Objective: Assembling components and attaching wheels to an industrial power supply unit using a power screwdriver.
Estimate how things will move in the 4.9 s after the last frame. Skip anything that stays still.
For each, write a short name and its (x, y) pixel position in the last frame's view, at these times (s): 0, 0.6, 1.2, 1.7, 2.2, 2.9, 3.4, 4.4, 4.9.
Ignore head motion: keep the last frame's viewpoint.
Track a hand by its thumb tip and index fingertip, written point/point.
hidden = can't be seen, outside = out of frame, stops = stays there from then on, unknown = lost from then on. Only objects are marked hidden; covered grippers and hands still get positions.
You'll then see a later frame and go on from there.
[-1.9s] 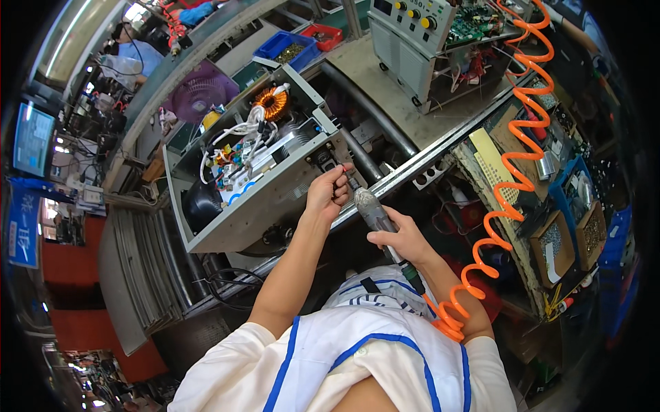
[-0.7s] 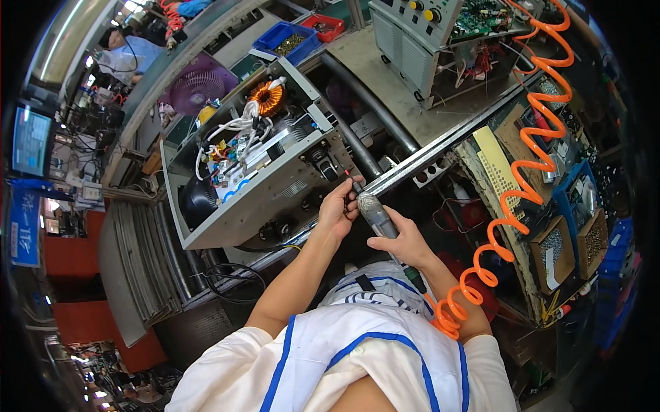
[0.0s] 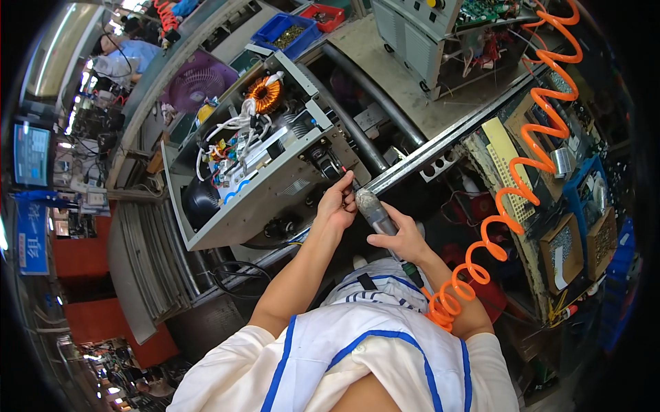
grey pneumatic screwdriver: (376, 214) (371, 214) (387, 254) (382, 254) (385, 248) (393, 230) (380, 217) (375, 216) (378, 237)
black caster wheel: (313, 198) (313, 198) (313, 198) (313, 198) (322, 195) (343, 190) (344, 189) (349, 178) (349, 178)
handful of brass screws: (341, 216) (333, 228) (333, 219) (329, 220) hidden hidden hidden (317, 204) (326, 202)
left hand: (348, 170)/(350, 176) (340, 211)/(344, 205) (333, 200)/(339, 201) (330, 205)/(336, 205) (318, 206)/(308, 200) (334, 182)/(328, 192) (331, 180)/(325, 191) (321, 195)/(324, 191) (325, 190)/(331, 189)
right hand: (370, 240)/(374, 203) (364, 237)/(369, 206) (384, 281)/(389, 244) (383, 280)/(385, 245) (383, 270)/(387, 240) (392, 250)/(396, 221) (383, 237)/(385, 211) (375, 239)/(384, 208) (380, 258)/(385, 226)

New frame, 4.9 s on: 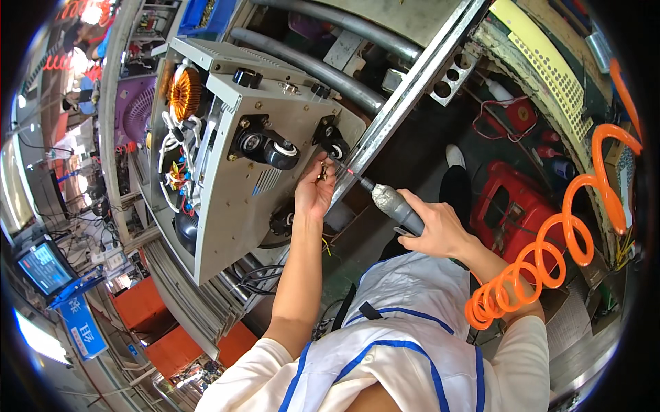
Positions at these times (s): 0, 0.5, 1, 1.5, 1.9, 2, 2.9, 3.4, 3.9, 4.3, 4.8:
grey pneumatic screwdriver: (397, 208) (396, 213) (397, 210) (394, 173) (391, 172) (391, 173) (394, 199) (389, 205) (380, 208) (370, 200) (371, 197)
right hand: (406, 237)/(402, 190) (406, 244)/(403, 197) (402, 240)/(397, 196) (400, 201)/(401, 160) (400, 199)/(400, 157) (399, 201)/(398, 157) (404, 225)/(401, 176) (401, 232)/(391, 187) (386, 235)/(382, 193) (376, 227)/(378, 185) (378, 225)/(379, 181)

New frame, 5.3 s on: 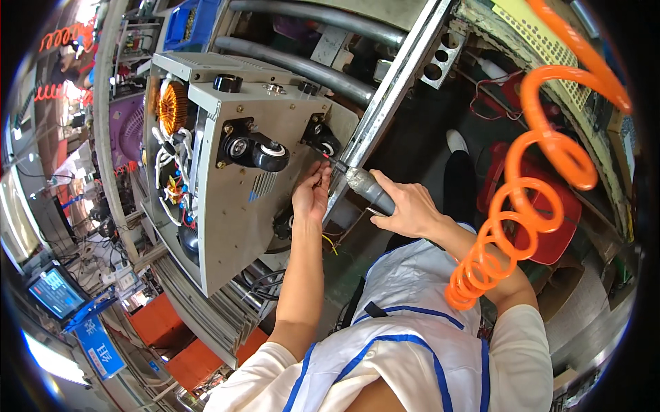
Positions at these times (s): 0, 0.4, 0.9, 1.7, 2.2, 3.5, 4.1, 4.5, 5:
grey pneumatic screwdriver: (369, 190) (371, 189) (387, 208) (384, 208) (387, 209) (394, 200) (421, 197) (387, 191) (381, 182)
left hand: (316, 171)/(318, 163) (305, 167)/(313, 167) (306, 158)/(316, 160) (307, 159)/(315, 163) (317, 157)/(323, 166) (308, 155)/(325, 157) (346, 145)/(326, 143) (328, 148)/(337, 146) (328, 138)/(334, 141)
right hand: (381, 219)/(377, 172) (382, 219)/(378, 171) (399, 235)/(392, 187) (397, 233)/(390, 190) (399, 233)/(395, 188) (402, 228)/(392, 184) (420, 225)/(417, 176) (392, 218)/(387, 174) (386, 207)/(381, 164)

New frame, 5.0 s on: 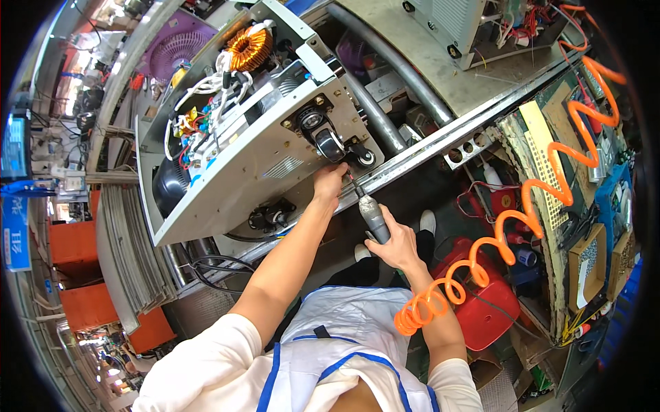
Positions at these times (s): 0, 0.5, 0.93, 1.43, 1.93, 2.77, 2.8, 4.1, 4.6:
grey pneumatic screwdriver: (374, 219) (373, 217) (372, 216) (373, 220) (375, 221) (366, 222) (367, 222) (388, 209) (397, 212)
left hand: (346, 162)/(348, 167) (323, 182)/(329, 187) (333, 181)/(339, 183) (338, 163)/(346, 167) (341, 163)/(346, 168) (320, 165)/(329, 174) (319, 167)/(328, 175) (349, 162)/(355, 171) (362, 168)/(362, 160)
right hand: (370, 242)/(382, 205) (369, 238)/(381, 203) (370, 240)/(383, 201) (369, 245)/(382, 202) (371, 245)/(383, 204) (360, 243)/(372, 208) (359, 243)/(371, 209) (381, 232)/(393, 199) (390, 237)/(407, 198)

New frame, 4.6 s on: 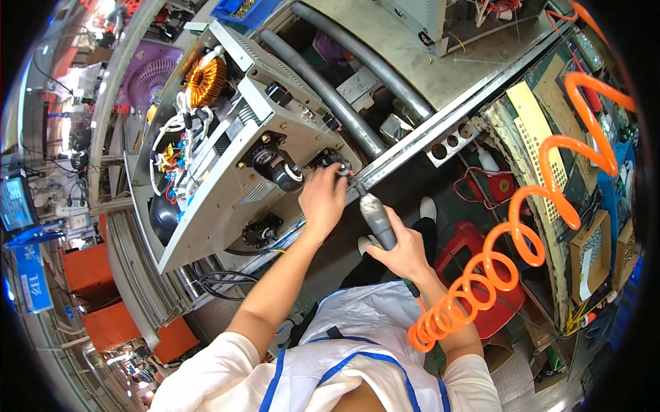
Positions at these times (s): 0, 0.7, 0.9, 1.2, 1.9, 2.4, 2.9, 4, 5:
grey pneumatic screwdriver: (377, 220) (396, 215) (401, 214) (393, 216) (379, 212) (376, 213) (376, 211) (330, 349) (291, 342)
black caster wheel: (334, 164) (325, 160) (322, 157) (322, 175) stops
black caster wheel: (254, 234) (254, 234) (254, 234) (254, 234) (254, 234) (254, 234) (254, 234) (254, 234) (261, 247)
left hand: (340, 178)/(338, 170) (347, 179)/(349, 167) (340, 174)/(342, 163) (332, 188)/(312, 174) (346, 174)/(352, 174) (332, 192)/(337, 191) (317, 236)/(326, 231) (268, 287)/(278, 293) (250, 247)/(257, 246)
right hand: (372, 247)/(387, 205) (387, 239)/(402, 200) (393, 238)/(406, 199) (391, 240)/(399, 198) (380, 237)/(384, 195) (375, 235)/(381, 197) (373, 235)/(380, 196) (329, 374)/(333, 337) (283, 360)/(296, 329)

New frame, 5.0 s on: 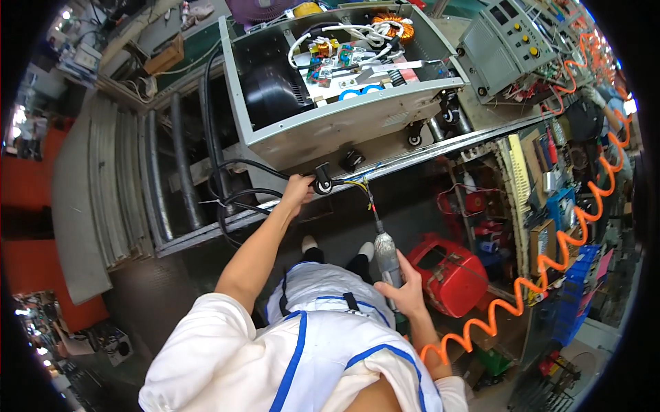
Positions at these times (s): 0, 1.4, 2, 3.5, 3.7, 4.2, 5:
grey pneumatic screwdriver: (389, 261) (325, 219) (326, 218) (320, 215) (321, 212) (327, 245) (308, 247)
black caster wheel: (323, 180) (282, 149) stops
left hand: (312, 176)/(317, 179) (272, 145)/(277, 152) (273, 144)/(285, 146) (271, 138)/(277, 147) (272, 138)/(277, 147) (259, 166)/(268, 159) (272, 161)/(271, 175)
right hand: (376, 285)/(391, 248) (317, 243)/(329, 210) (318, 244)/(330, 209) (312, 239)/(329, 207) (312, 238)/(331, 203) (318, 271)/(330, 237) (308, 278)/(322, 235)

